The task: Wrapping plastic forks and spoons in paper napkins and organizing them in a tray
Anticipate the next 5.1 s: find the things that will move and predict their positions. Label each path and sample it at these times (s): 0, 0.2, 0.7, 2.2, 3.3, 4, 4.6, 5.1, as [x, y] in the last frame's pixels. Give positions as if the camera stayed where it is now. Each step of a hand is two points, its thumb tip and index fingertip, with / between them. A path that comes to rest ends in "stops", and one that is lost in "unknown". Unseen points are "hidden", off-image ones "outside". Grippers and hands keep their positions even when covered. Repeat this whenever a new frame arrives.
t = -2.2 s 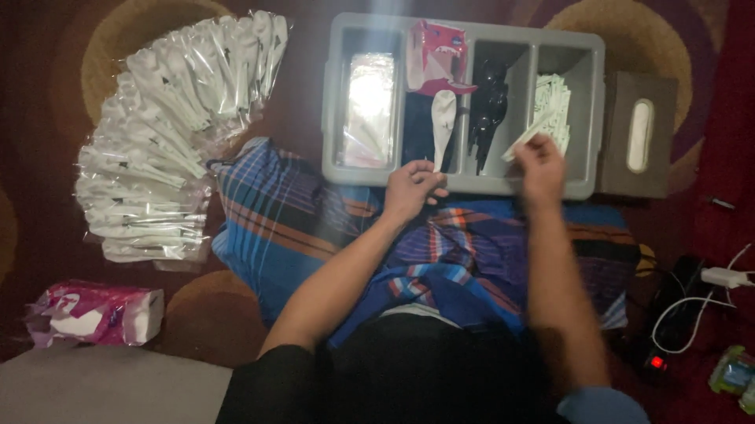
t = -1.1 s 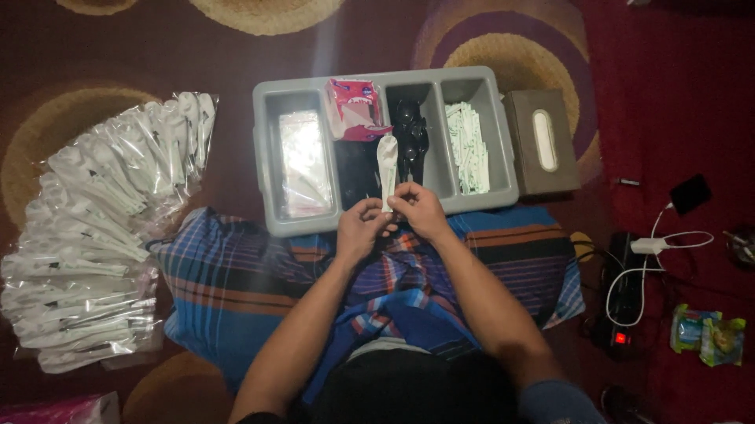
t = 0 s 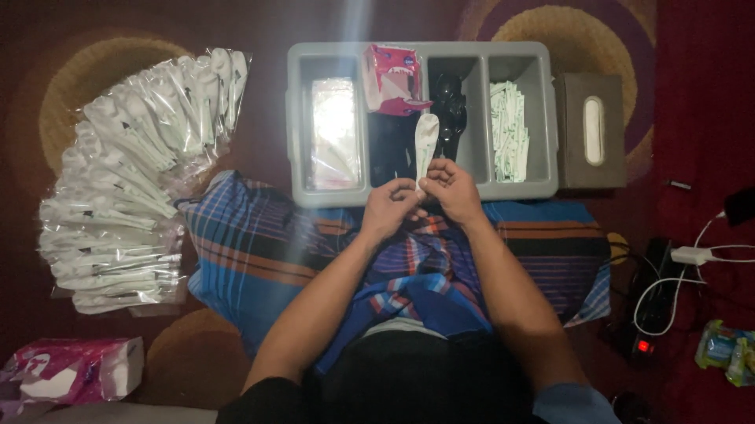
napkin-wrapped plastic cutlery: [425, 148] [424, 148] [425, 146] [439, 144] [434, 145] stops
left hand: [424, 195]/[418, 189] [419, 193]/[416, 188] [418, 192]/[418, 186] [325, 165]/[329, 166] [339, 161]/[328, 157] [334, 154]/[325, 151] [338, 157]/[334, 148] [314, 134]/[311, 135]

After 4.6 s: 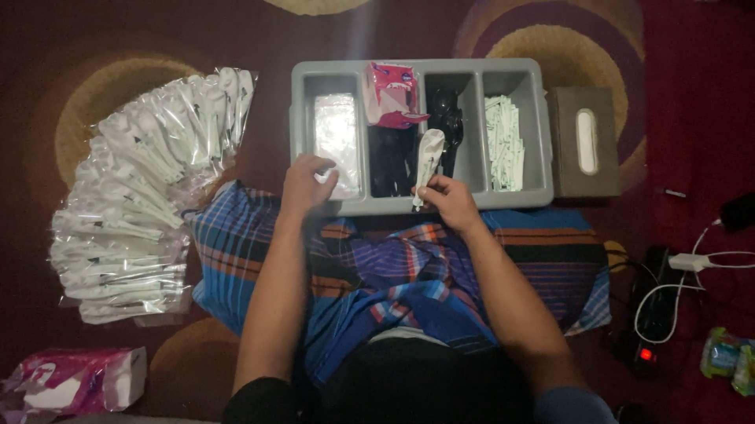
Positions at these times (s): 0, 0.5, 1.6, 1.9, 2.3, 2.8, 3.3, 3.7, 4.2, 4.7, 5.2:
napkin-wrapped plastic cutlery: [427, 165] [424, 166] [424, 167] [426, 167] [450, 160] [439, 165] [433, 174] [429, 178] [424, 178] [393, 203] [385, 209]
clear plastic sleeve: hidden hidden [321, 159] [334, 157] [392, 164] [404, 176] [402, 191] [400, 191] [346, 168] stops
left hand: [337, 176]/[333, 168] [314, 154]/[311, 155] [297, 147]/[291, 147] [331, 160]/[329, 159] [404, 205]/[408, 198] [414, 217]/[407, 202] [401, 207]/[387, 189] [401, 208]/[400, 203] [349, 163]/[344, 164] stops
right hand: [415, 189]/[420, 192] [415, 189]/[420, 192] [415, 191]/[419, 193] [415, 191]/[420, 195] [439, 184]/[434, 180] [428, 187]/[425, 184] [417, 200]/[416, 192] [415, 204]/[413, 195] [407, 205]/[410, 203] [397, 228]/[398, 223] [392, 235]/[393, 229]

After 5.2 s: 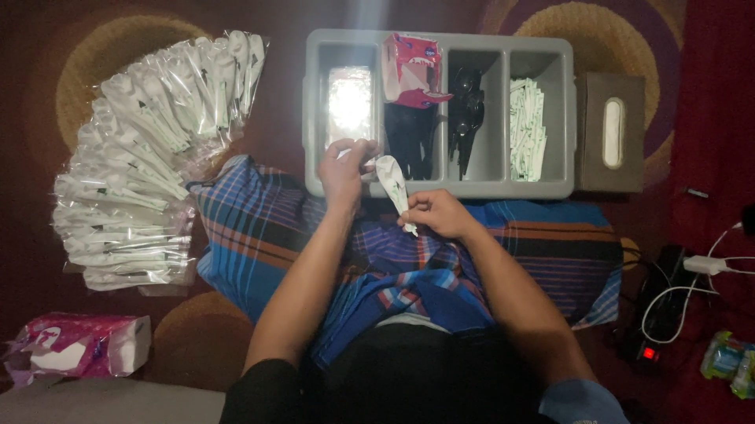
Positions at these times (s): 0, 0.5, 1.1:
napkin-wrapped plastic cutlery: [395, 191] [399, 187] [405, 179]
clear plastic sleeve: [359, 147] [366, 144] [381, 144]
left hand: [365, 140]/[358, 144] [377, 146]/[372, 146] [391, 161]/[385, 157]

